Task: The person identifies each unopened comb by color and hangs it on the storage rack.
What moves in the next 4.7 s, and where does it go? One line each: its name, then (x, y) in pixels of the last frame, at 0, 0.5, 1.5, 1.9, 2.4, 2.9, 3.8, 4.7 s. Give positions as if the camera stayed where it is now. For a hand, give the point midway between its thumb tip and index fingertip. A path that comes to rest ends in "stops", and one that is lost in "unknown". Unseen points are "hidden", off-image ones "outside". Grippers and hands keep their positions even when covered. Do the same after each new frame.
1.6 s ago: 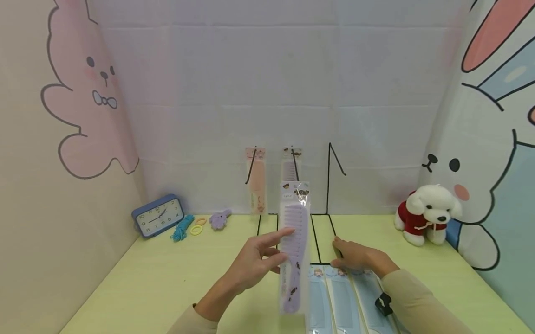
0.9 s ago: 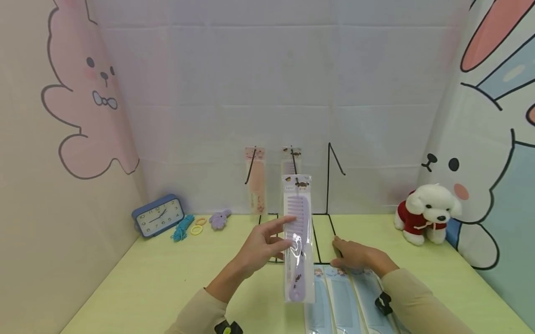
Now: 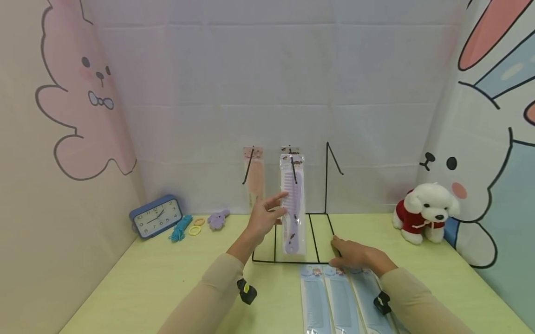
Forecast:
packaged purple comb: (293, 204) (290, 196) (288, 187) stops
left hand: (286, 201) (284, 195) (284, 190) (282, 188) (283, 199) (276, 218) (269, 244) (275, 254)

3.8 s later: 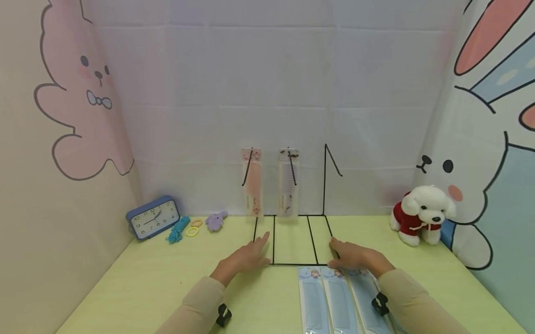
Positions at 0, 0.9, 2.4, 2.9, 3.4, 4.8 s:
packaged blue comb: hidden hidden (397, 307) (397, 307) hidden (404, 276)
left hand: (268, 246) (274, 256) stops

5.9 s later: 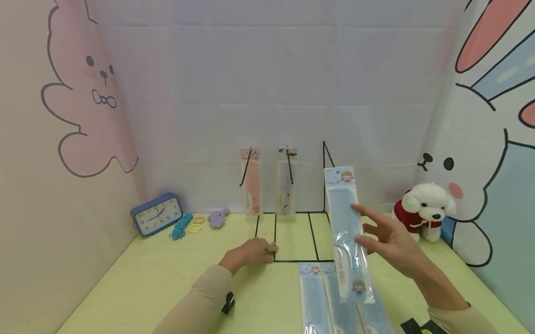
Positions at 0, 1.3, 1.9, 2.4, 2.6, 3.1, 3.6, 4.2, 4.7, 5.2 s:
packaged blue comb: (348, 234) (329, 201) (323, 185) (323, 180) (324, 179) (326, 175) stops
packaged blue comb: (373, 311) (373, 311) (373, 311) (373, 311) (373, 311) (373, 311) (373, 311) (373, 311) (366, 298) (374, 297)
right hand: (355, 221) (333, 198) (327, 182) (327, 181) (327, 181) (329, 182) (342, 199) (354, 257) (360, 292) (369, 296)

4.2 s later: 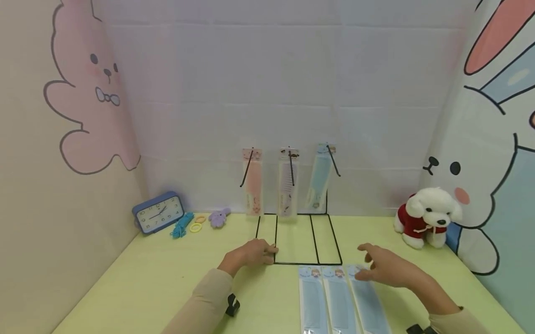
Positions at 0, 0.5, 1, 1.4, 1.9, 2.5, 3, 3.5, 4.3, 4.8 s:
packaged blue comb: (368, 303) (367, 303) (374, 303) (382, 300) (386, 293) (382, 243) (368, 226) (350, 231) (338, 231) (338, 233)
right hand: (355, 261) (360, 298) (370, 301) (379, 287) (383, 275) (390, 223) (375, 219) (357, 226) (343, 226) (343, 224)

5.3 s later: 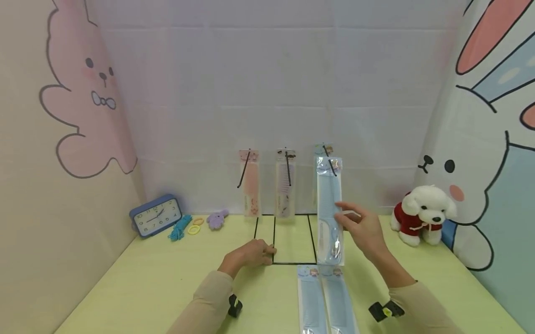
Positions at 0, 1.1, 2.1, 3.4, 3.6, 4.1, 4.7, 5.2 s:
packaged blue comb: (330, 211) (322, 186) (319, 178) stops
packaged blue comb: (338, 303) (338, 303) (338, 303) (338, 303) (338, 303) (338, 302) (351, 302) (363, 303)
right hand: (334, 210) (327, 189) (334, 189) (330, 245) (332, 266) (335, 296) (349, 295) (365, 304)

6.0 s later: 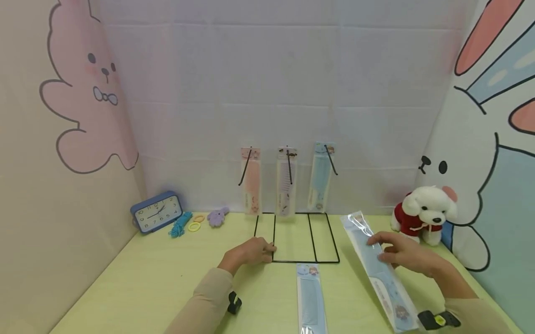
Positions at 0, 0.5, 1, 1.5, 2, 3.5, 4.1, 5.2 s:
packaged blue comb: (378, 269) (357, 244) (348, 236) (343, 233) (341, 228) (321, 184) (320, 177) (320, 177)
right hand: (371, 253) (360, 233) (352, 224) (346, 220) (343, 212) (329, 184) (329, 186) (314, 213)

